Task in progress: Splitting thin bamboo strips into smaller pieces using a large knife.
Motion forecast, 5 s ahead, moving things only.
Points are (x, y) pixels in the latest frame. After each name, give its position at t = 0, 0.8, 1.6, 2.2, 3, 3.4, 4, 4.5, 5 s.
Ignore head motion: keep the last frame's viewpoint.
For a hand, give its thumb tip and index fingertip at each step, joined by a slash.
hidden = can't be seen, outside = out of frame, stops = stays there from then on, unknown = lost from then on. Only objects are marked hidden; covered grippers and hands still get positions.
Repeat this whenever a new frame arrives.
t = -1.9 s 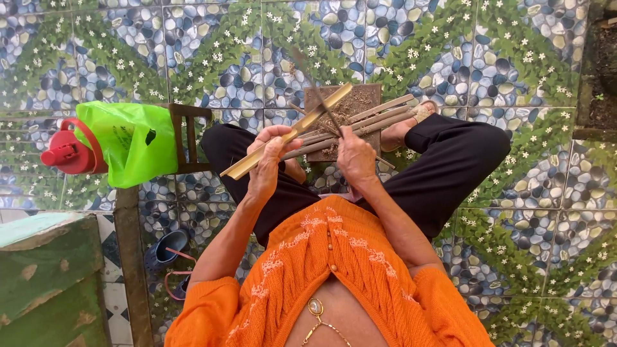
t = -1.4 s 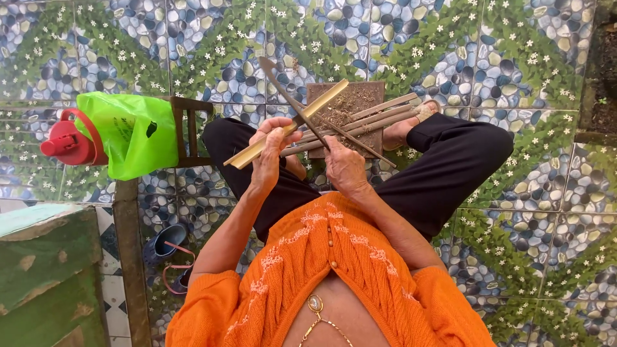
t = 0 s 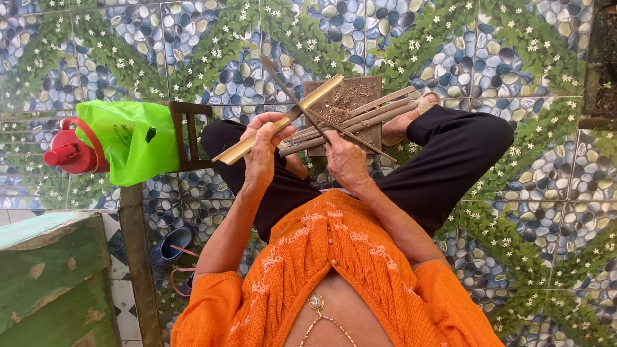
split bamboo strip: (280, 120) (291, 123) (291, 126) (291, 122) (288, 123) (282, 124) (294, 127) (286, 124) (278, 120)
large knife with hooked blade: (296, 101) (319, 100) (360, 81) (343, 86) (333, 87) (356, 77) (347, 85) (288, 102) (290, 102)
left hand: (271, 124)/(280, 115) (293, 130)/(293, 112) (295, 133)/(300, 127) (289, 122)/(296, 115) (265, 133)/(274, 119) (272, 128)/(280, 121) (292, 119)/(299, 116) (273, 122)/(283, 111) (265, 120)/(275, 109)
right hand: (329, 143)/(327, 141) (339, 135)/(335, 133) (365, 121)/(360, 120) (356, 125)/(352, 126) (351, 128)/(348, 124) (365, 121)/(363, 120) (356, 124)/(354, 123) (321, 139)/(322, 138) (321, 138)/(322, 130)

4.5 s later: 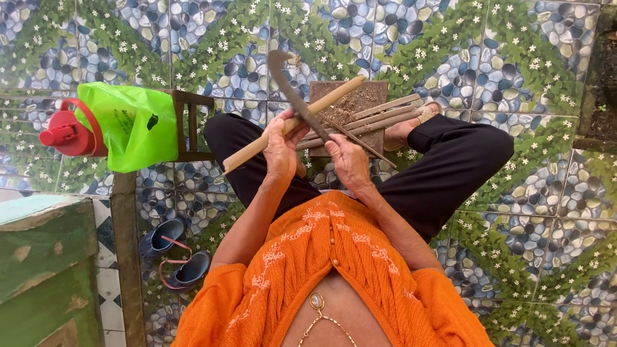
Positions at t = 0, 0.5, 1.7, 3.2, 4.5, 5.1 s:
large knife with hooked blade: (297, 101) (299, 101) (301, 92) (328, 79) (325, 85) (327, 84)
left hand: (281, 120)/(292, 110) (273, 117)/(284, 106) (270, 118)/(278, 107) (264, 124)/(273, 112) (276, 126)/(283, 109) (279, 125)/(286, 108)
right hand: (328, 140)/(329, 139) (328, 139)/(329, 131) (331, 136)/(331, 125) (351, 120)/(351, 117) (347, 121)/(345, 120) (349, 120)/(341, 122)

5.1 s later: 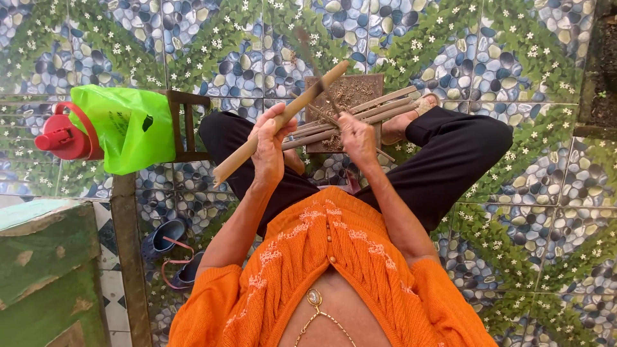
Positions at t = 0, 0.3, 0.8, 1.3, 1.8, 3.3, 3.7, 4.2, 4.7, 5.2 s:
split bamboo strip: (281, 120) (280, 124) (277, 125) (279, 126) (281, 128) (286, 126) (285, 126) (281, 129) (284, 120) (302, 112)
large knife with hooked blade: (320, 79) (329, 81) (311, 82) (283, 95) (302, 95) (341, 85) (300, 94) (317, 91) (354, 77) (315, 96)
left hand: (272, 122)/(279, 104) (272, 125)/(276, 105) (266, 125)/(274, 109) (276, 126)/(278, 113) (282, 127)/(287, 116) (294, 122)/(299, 115) (292, 123)/(296, 117) (285, 128)/(290, 122) (288, 115)/(298, 110) (307, 108)/(311, 103)
right hand: (343, 115)/(336, 117) (349, 112)/(341, 115) (338, 119)/(330, 120) (321, 134)/(315, 132) (333, 127)/(322, 135) (352, 116)/(344, 120) (331, 130)/(325, 150) (337, 122)/(328, 136) (363, 112)/(352, 117) (332, 134)/(331, 131)

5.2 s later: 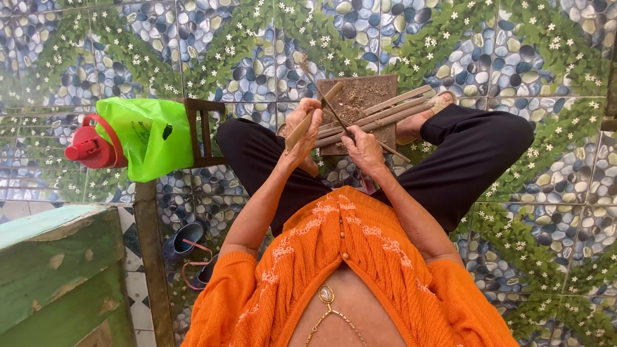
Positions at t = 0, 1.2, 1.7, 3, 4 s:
split bamboo strip: (312, 116) (311, 132) (303, 140) (297, 153) (307, 147)
large knife with hooked blade: (325, 99) (291, 113) (309, 105) (302, 107) (303, 114)
left hand: (317, 111)/(321, 106) (309, 141)/(314, 134) (300, 151)/(307, 137) (298, 152)/(304, 137) (308, 147)/(316, 135)
right hand: (344, 137)/(342, 133) (317, 153)/(323, 146) (329, 139)/(329, 138) (323, 151)/(322, 144) (328, 147)/(334, 149)

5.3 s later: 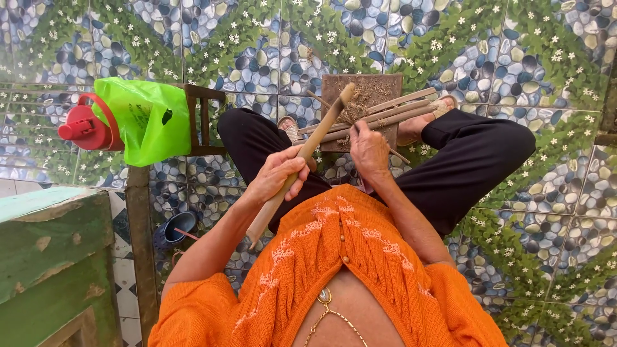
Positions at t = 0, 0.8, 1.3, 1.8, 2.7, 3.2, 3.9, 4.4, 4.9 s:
split bamboo strip: (302, 161) (301, 162) (302, 165) (304, 158) (301, 161) (303, 164) (308, 171) (304, 164) (320, 134)
large knife with hooked blade: (339, 97) (342, 94) (350, 93) (332, 100) (325, 103) (334, 101) (363, 90) (368, 82) (320, 107)
left hand: (303, 160)/(312, 146) (304, 166)/(311, 147) (304, 164)/(315, 149) (305, 159)/(313, 141) (304, 161)/(311, 145) (306, 166)/(312, 148) (312, 175)/(317, 157) (306, 166)/(316, 148) (326, 132)/(335, 135)
right hand: (354, 126)/(353, 133) (358, 124)/(358, 132) (363, 123)/(362, 130) (353, 132)/(352, 141) (346, 138)/(349, 143) (349, 134)/(351, 139) (369, 121)/(370, 123) (376, 119)/(377, 122) (340, 145)/(345, 147)

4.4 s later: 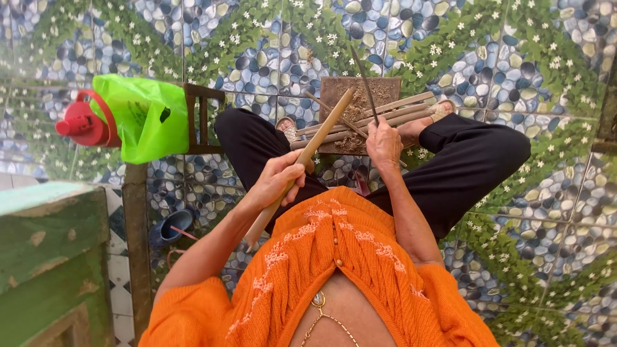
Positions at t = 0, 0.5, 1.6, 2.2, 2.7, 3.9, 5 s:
split bamboo strip: (300, 166) (317, 136) (318, 144) (312, 153) (314, 153) (305, 160) (304, 160)
large knife with hooked blade: (366, 85) (317, 109) (357, 94) (366, 93) (358, 99) (335, 103) (335, 104)
left hand: (302, 168)/(312, 150) (323, 134)/(331, 137) (325, 144)/(335, 143) (317, 152)/(329, 147) (318, 158)/(329, 150) (306, 167)/(312, 174) (310, 169)/(317, 150)
right hand: (373, 122)/(374, 125) (336, 147)/(342, 149) (365, 131)/(367, 130) (372, 128)/(374, 129) (368, 132)/(367, 137) (353, 138)/(353, 144) (354, 139)/(355, 144)

